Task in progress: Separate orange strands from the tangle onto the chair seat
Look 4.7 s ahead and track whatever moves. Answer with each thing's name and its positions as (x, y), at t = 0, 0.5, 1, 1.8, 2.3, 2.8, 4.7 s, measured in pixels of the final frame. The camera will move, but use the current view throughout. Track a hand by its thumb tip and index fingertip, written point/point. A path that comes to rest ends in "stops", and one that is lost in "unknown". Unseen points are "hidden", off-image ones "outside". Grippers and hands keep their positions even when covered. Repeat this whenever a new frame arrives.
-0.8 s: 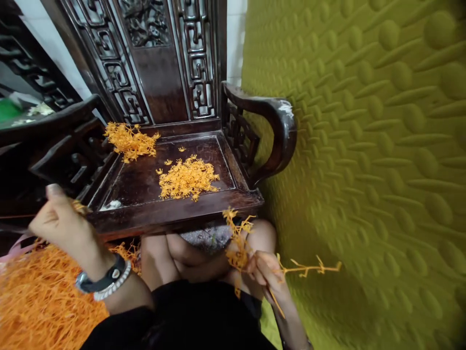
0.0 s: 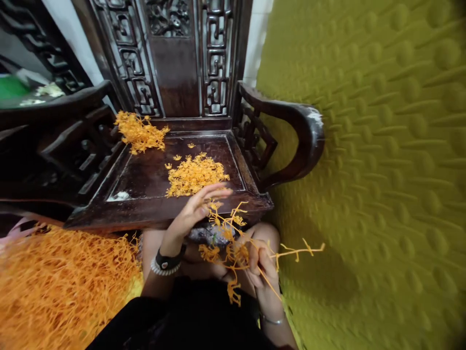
orange branched plastic sprig: (246, 251) (220, 237) (198, 226) (209, 260) (209, 280) (218, 275) (214, 276)
left hand: (210, 205)/(223, 184) (201, 247)/(201, 240) (183, 223)/(177, 222) (190, 257)/(205, 226) (191, 284)/(187, 288) (180, 281)/(197, 285) (175, 262)/(154, 267)
right hand: (260, 245)/(253, 268) (216, 240)/(227, 245) (233, 219)/(215, 211) (215, 262)/(205, 246) unknown

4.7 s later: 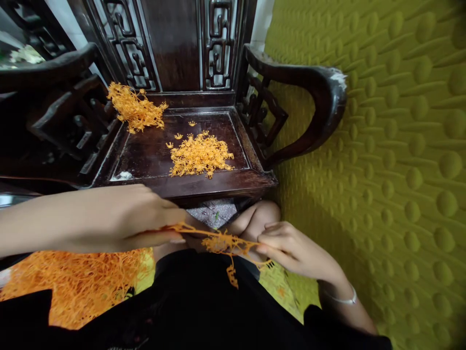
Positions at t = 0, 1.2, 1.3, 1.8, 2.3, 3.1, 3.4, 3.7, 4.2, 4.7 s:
orange branched plastic sprig: (229, 243) (231, 236) (232, 237) (240, 243) (248, 244) (264, 217) (258, 207) (254, 209) (257, 243) (271, 224)
left hand: (194, 231)/(173, 236) (199, 247)/(178, 252) (198, 253)/(178, 253) (201, 261)/(179, 247) (198, 254)/(180, 246) (204, 144)/(204, 143) (206, 147)/(212, 141) (229, 158)/(232, 160) (213, 242)/(198, 245) (155, 127)/(159, 127)
right hand: (257, 251)/(270, 265) (218, 258)/(237, 265) (219, 260)/(237, 268) (231, 259)/(244, 273) (247, 257)/(248, 272) (272, 190)/(261, 205) (264, 189)/(250, 194) (256, 191)/(244, 200) (263, 251)/(240, 246) (297, 219)/(280, 221)

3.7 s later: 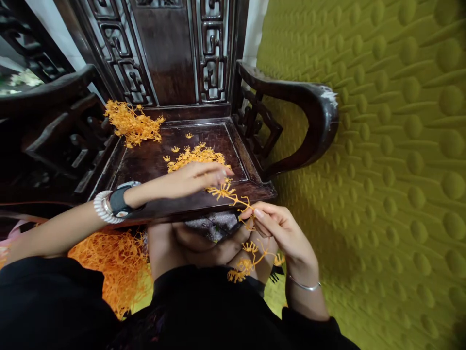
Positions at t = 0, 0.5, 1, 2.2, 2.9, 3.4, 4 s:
orange branched plastic sprig: (251, 228) (255, 270) (270, 246) (239, 258) (281, 224) (275, 232) (267, 228)
left hand: (224, 176)/(228, 176) (208, 272)/(193, 274) (147, 147)/(152, 146) (229, 241)/(221, 244) (181, 163)/(183, 162) unknown
right hand: (253, 210)/(241, 219) (263, 281)/(238, 272) (297, 240)/(279, 242) (288, 211)/(282, 238) (350, 195)/(332, 208) (339, 202)/(320, 213) (320, 196)/(307, 202)

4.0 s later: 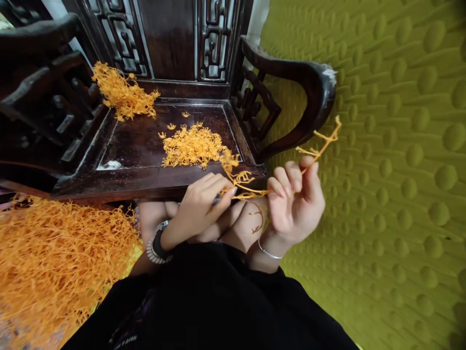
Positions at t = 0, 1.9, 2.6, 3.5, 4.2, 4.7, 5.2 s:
orange branched plastic sprig: (266, 190) (226, 191) (216, 193) (197, 194) (183, 194) (174, 197) (171, 212)
left hand: (234, 191)/(230, 198) (205, 190)/(213, 184) (185, 169)/(198, 167) (167, 161)/(188, 158) (132, 164)/(181, 164) (134, 150)/(150, 155) (102, 153)/(153, 179)
right hand: (316, 159)/(305, 164) (241, 187)/(245, 206) (219, 192)/(222, 211) (208, 190)/(212, 205) (191, 188)/(196, 202) (181, 194)/(188, 214) (171, 209)/(191, 230)

